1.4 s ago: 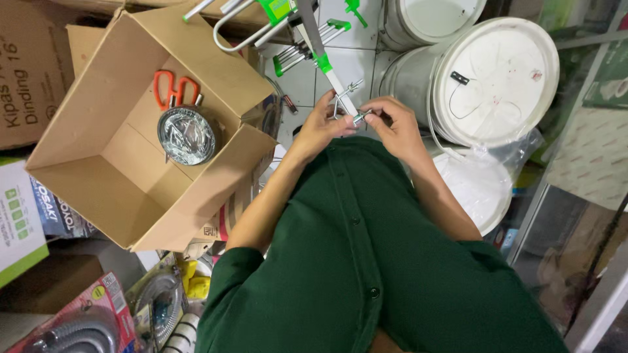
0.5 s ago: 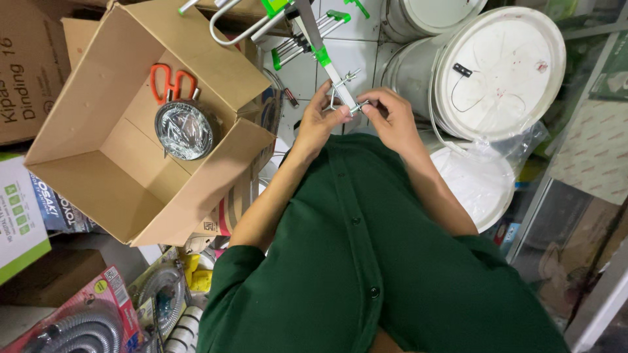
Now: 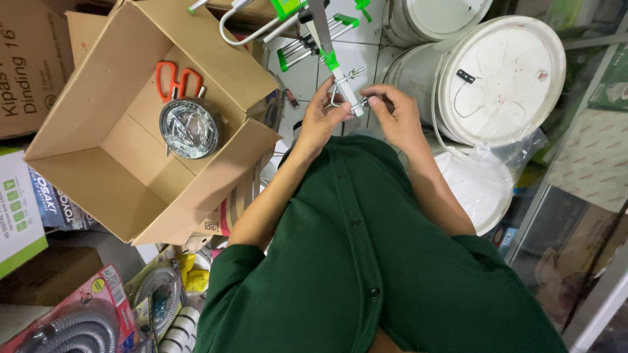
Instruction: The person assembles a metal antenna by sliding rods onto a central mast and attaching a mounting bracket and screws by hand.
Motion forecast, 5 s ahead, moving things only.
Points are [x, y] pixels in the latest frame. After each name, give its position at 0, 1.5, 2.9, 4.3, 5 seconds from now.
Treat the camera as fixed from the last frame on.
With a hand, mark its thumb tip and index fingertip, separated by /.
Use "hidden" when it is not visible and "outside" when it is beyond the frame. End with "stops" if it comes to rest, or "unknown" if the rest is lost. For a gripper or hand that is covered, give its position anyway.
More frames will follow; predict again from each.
right hand: [372, 99]/[367, 91] [373, 117]/[364, 98] [368, 102]/[367, 97] [367, 94]/[368, 88] [370, 96]/[368, 87]

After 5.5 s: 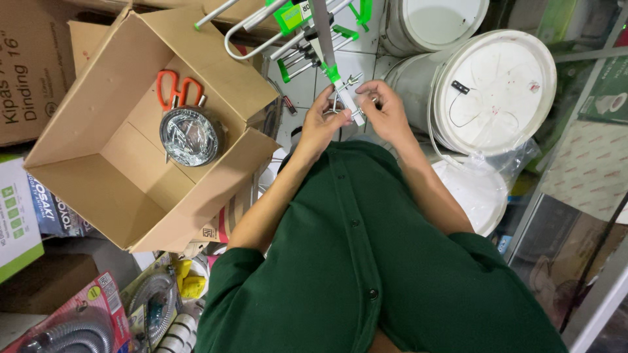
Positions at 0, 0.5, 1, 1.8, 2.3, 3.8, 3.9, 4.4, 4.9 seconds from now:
green and silver antenna: [320, 22] [316, 20] [320, 19] [314, 28] [316, 28] [309, 23] [307, 23] [325, 26] [317, 29]
left hand: [347, 112]/[336, 84] [345, 110]/[333, 83] [344, 108]/[335, 82] [347, 114]/[344, 93] [344, 111]/[340, 91] [347, 105]/[346, 94] stops
right hand: [360, 99]/[359, 94] [361, 103]/[361, 97] [364, 114]/[357, 100] [356, 102]/[357, 97] [362, 104]/[362, 109] [357, 102]/[358, 111] [356, 102]/[359, 110] [359, 105]/[362, 118] [357, 102]/[362, 115]

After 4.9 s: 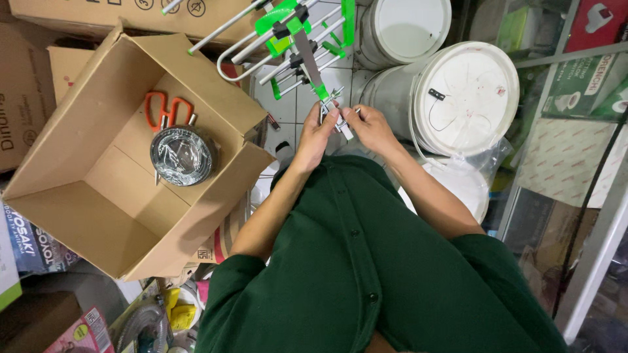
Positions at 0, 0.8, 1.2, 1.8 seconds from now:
green and silver antenna: [303, 44] [299, 40] [290, 41] [294, 39]
right hand: [346, 112]/[351, 124] [346, 116]/[346, 118] [344, 116]/[343, 116] [344, 113]/[341, 112]

